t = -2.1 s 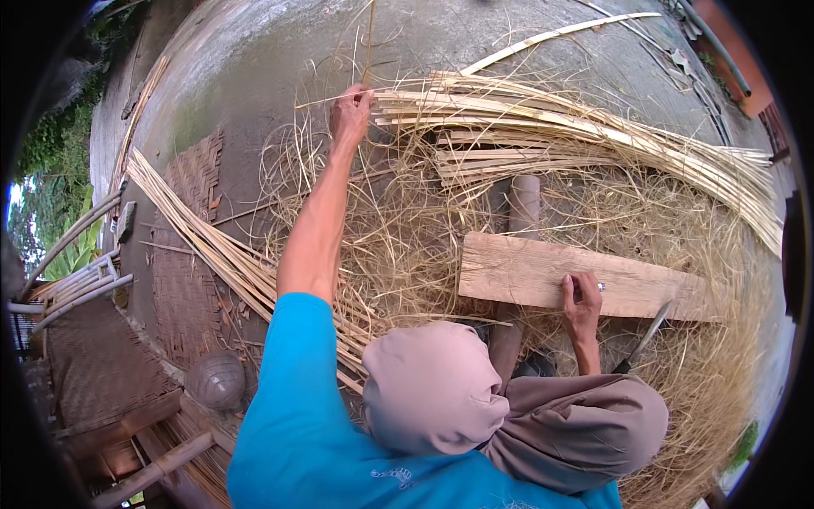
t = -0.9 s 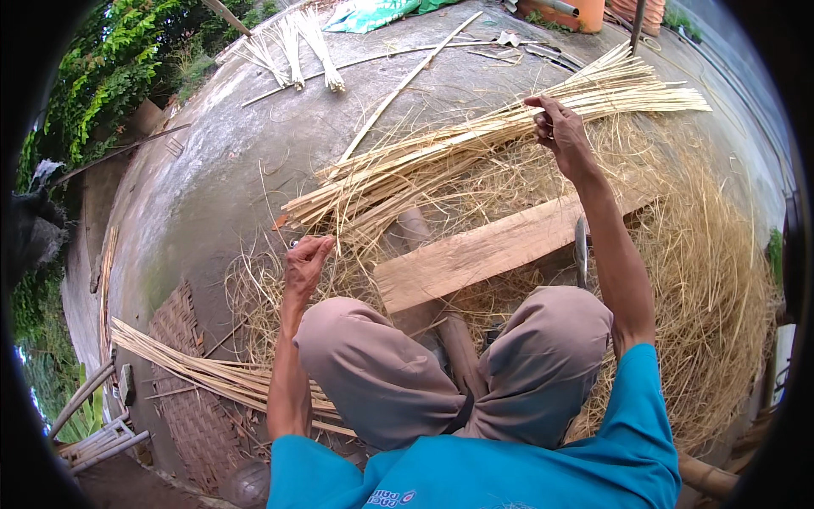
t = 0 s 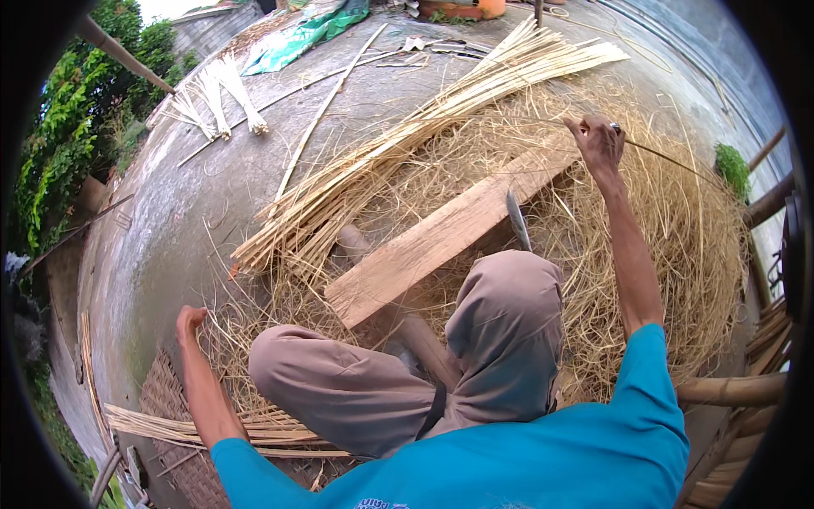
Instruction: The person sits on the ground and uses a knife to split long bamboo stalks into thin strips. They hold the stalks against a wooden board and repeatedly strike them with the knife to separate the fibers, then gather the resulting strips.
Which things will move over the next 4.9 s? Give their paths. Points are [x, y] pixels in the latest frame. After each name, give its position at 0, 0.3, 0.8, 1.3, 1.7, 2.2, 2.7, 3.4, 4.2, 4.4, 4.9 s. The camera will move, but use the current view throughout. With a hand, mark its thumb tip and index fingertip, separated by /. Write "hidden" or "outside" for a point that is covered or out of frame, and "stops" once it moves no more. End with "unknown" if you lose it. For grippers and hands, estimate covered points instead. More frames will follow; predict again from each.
long thin bamboo sliver: [636, 145] [501, 147] [284, 251] [267, 266] [262, 264] [260, 263] [266, 231] [246, 219] hidden hidden hidden
flat pale bamboo strip: hidden hidden [706, 178] [706, 178] [707, 173] [732, 131] [426, 174] [354, 173] [240, 313] [227, 379] [255, 364]
left hand: [200, 311]/[192, 320] [304, 172]/[298, 158] [358, 212]/[355, 206] [360, 215]/[360, 214] [365, 212]/[362, 213] [368, 204]/[362, 205] [354, 219]/[352, 214] [341, 210]/[333, 172] [256, 390]/[259, 390] [261, 432]/[261, 430] [293, 401]/[294, 397]
right hand: [565, 122]/[581, 131] [523, 148]/[544, 157] [490, 185]/[498, 167] [731, 206]/[727, 204] [706, 209]/[708, 213] [745, 157]/[744, 156] [460, 190]/[455, 187] [465, 196]/[460, 190] [416, 209]/[397, 197] [433, 225]/[421, 217] [436, 226]/[428, 219]

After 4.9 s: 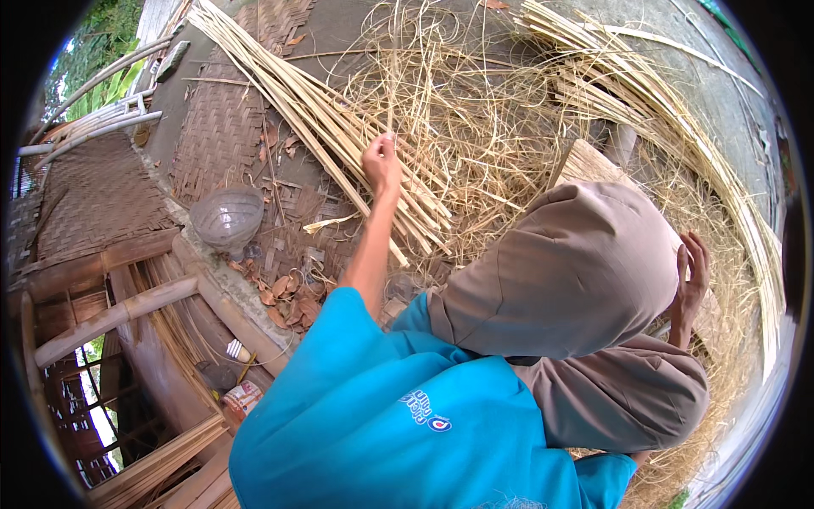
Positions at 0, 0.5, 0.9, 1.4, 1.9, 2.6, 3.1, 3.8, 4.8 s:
flat pale bamboo strip: [393, 70] [500, 123] [598, 198] [637, 175] [653, 185] [666, 178] [673, 163] hidden hidden
bunch of curly bamboo shavings: [452, 115] [452, 115] [452, 115] [457, 115] [513, 120] [529, 108] [512, 72] hidden hidden
left hand: [390, 140]/[393, 137] [503, 190]/[505, 182] [492, 180]/[490, 176] [455, 110]/[415, 102] [514, 107]/[505, 106] [544, 129]/[505, 117] [512, 78]/[482, 59] [706, 41]/[695, 21] [569, 81]/[566, 76]
right hand: [681, 246]/[683, 232] [630, 137]/[621, 93] [600, 185]/[634, 196] [653, 157]/[686, 179] [666, 168]/[696, 190] [650, 200]/[671, 189] [666, 168]/[679, 170] unknown

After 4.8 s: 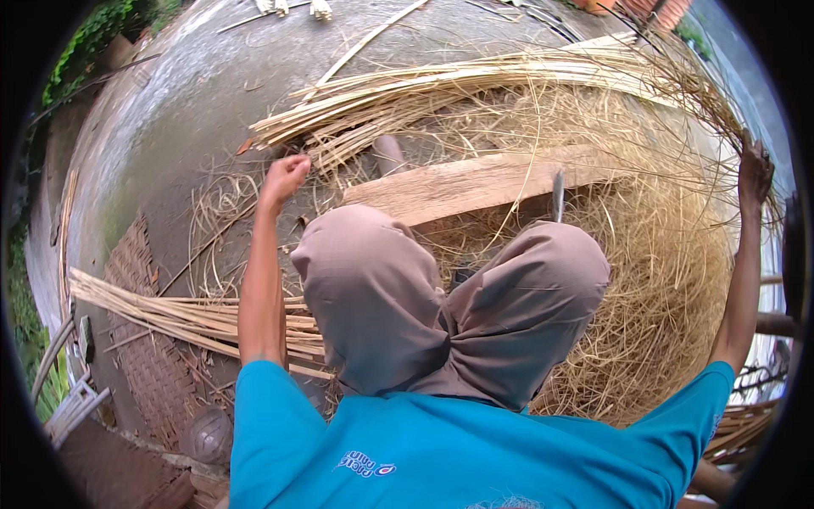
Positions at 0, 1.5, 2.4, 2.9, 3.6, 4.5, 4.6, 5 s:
bunch of curly bamboo shavings: [725, 121] [732, 272] [628, 257] [627, 236] [637, 216] [761, 306] [704, 284] [691, 268]
thin dark stick: hidden hidden [609, 212] [629, 193] [636, 174] [420, 57] [440, 66] [351, 104]
left hand: [301, 167]/[301, 164] [307, 184]/[306, 181] [598, 146]/[592, 149] [595, 174]/[590, 195] [601, 187]/[592, 179] [394, 29]/[391, 34] [390, 54]/[383, 59] [339, 85]/[337, 89]
right hand: [739, 142]/[732, 118] [715, 274]/[713, 288] [624, 274]/[610, 275] [620, 248]/[603, 250] [631, 223]/[622, 237] [749, 314]/[764, 316] [693, 296]/[713, 302] [691, 291]/[710, 282]

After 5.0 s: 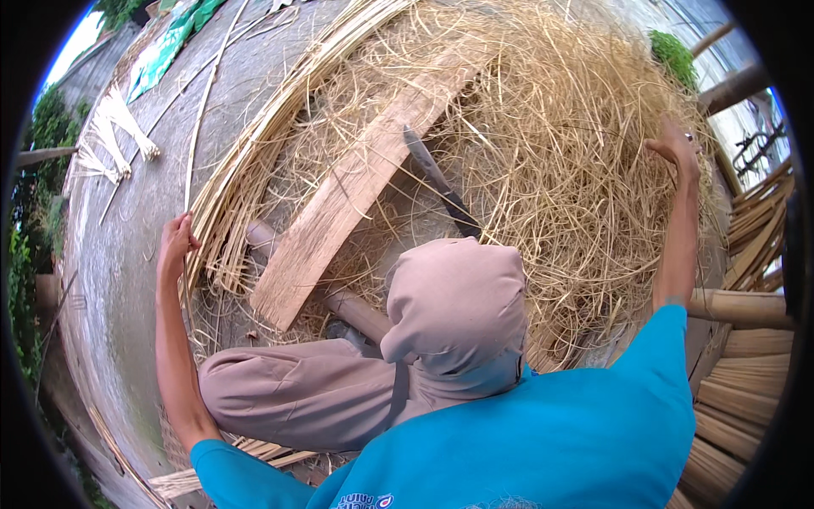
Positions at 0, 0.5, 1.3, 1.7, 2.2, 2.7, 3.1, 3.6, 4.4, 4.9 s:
black-handled knife: [443, 187] [444, 175] [387, 229] [331, 127] [628, 141] [587, 132] [445, 95] [525, 65] [527, 169] [438, 169]
bundle of long pale bamboo strips: [290, 95] [290, 95] [290, 95] [290, 95] [290, 95] [290, 95] [290, 95] [290, 95] [272, 119] [278, 121]
thin dark stick: [186, 248] [184, 321] [254, 445] [239, 436] hidden hidden hidden hidden hidden hidden
left hand: [188, 213]/[193, 212] [203, 349]/[200, 343] [263, 436]/[246, 441] [229, 334]/[221, 323] [176, 253]/[177, 245] [211, 235]/[209, 231] [200, 245]/[199, 244] [211, 246]/[191, 231] [215, 244]/[195, 238] [206, 297]/[180, 292]
right hand: [646, 133]/[661, 108] [469, 224]/[477, 204] [468, 221]/[465, 203] [370, 113]/[372, 111] [629, 151]/[638, 143] [592, 150]/[598, 147] [500, 118]/[500, 96] [550, 87]/[554, 82] [545, 211]/[557, 186] [392, 74]/[369, 100]

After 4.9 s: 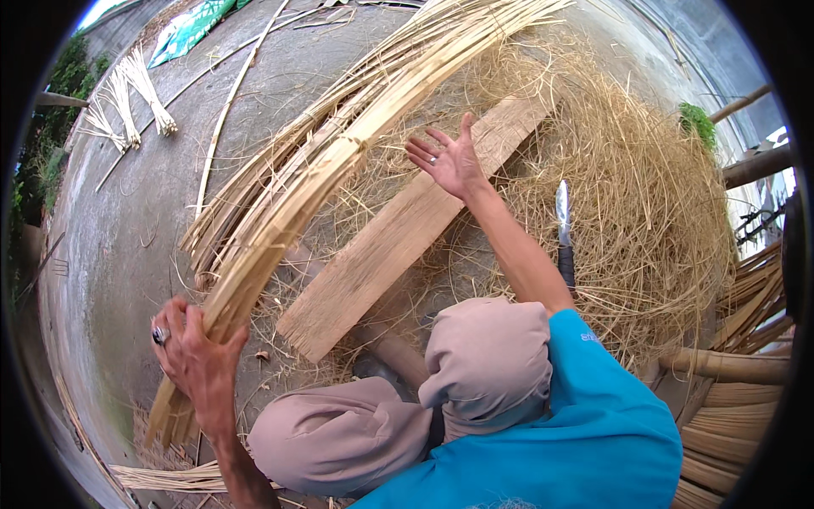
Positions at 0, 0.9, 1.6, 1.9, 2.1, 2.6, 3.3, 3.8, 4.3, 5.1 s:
bundle of long pale bamboo strips: [356, 143] [403, 199] [393, 212] [392, 212] [390, 207] [392, 209] [396, 211] [400, 205] [401, 201] [406, 201]
pliable bamboo binding strip: [355, 143] [401, 199] [395, 209] [401, 206] [401, 206] [396, 209] [395, 211] [407, 193] [426, 191] [442, 188]
left hand: [233, 329]/[202, 322] [287, 384]/[258, 351] [298, 351]/[286, 348] [282, 337]/[265, 343] [290, 343]/[272, 343] [310, 375]/[277, 350] stops
right hand: [470, 118]/[428, 135] [447, 129]/[431, 138] [394, 212]/[398, 222] [399, 212]/[405, 215] [406, 210]/[411, 216] [389, 204]/[404, 208] [393, 208]/[414, 208] [421, 178]/[428, 182] [449, 177]/[453, 178] [465, 176]/[460, 191]

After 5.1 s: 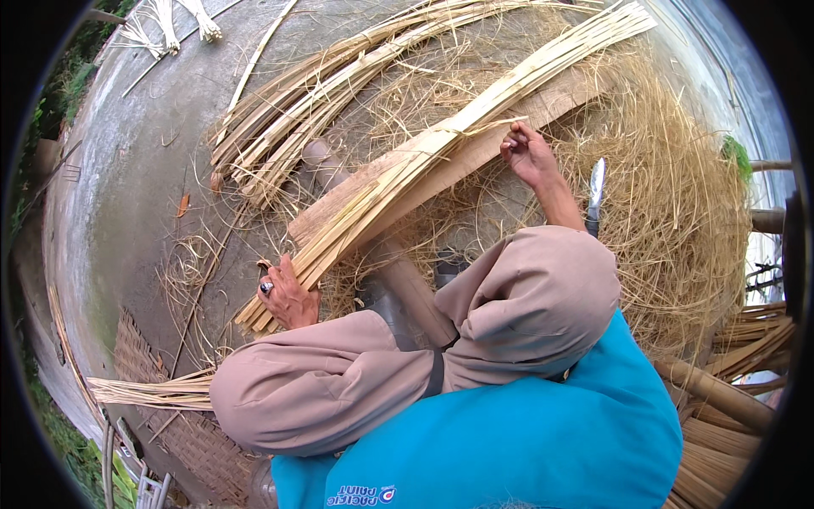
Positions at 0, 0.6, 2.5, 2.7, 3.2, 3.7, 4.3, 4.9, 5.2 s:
bundle of long pale bamboo strips: [445, 135] [439, 131] [413, 95] [413, 95] [413, 95] [413, 95] [413, 95] [431, 92] [426, 90]
pliable bamboo binding strip: [487, 125] [449, 132] [481, 106] [359, 151] [402, 134] [219, 315] hidden hidden hidden
left hand: [306, 294]/[284, 258] [301, 286]/[286, 257] [293, 198]/[277, 188] [365, 238]/[325, 198] [388, 291]/[393, 284] [251, 370]/[253, 363] [238, 332]/[233, 322] [288, 182]/[285, 168] [271, 188]/[264, 167]
right hand: [512, 119]/[505, 131] [442, 136]/[450, 133] [506, 121]/[494, 129] [377, 161]/[377, 175] [397, 167]/[394, 170] [414, 162]/[410, 166] [418, 169]/[413, 180] [580, 222]/[587, 221] [576, 224]/[588, 221]

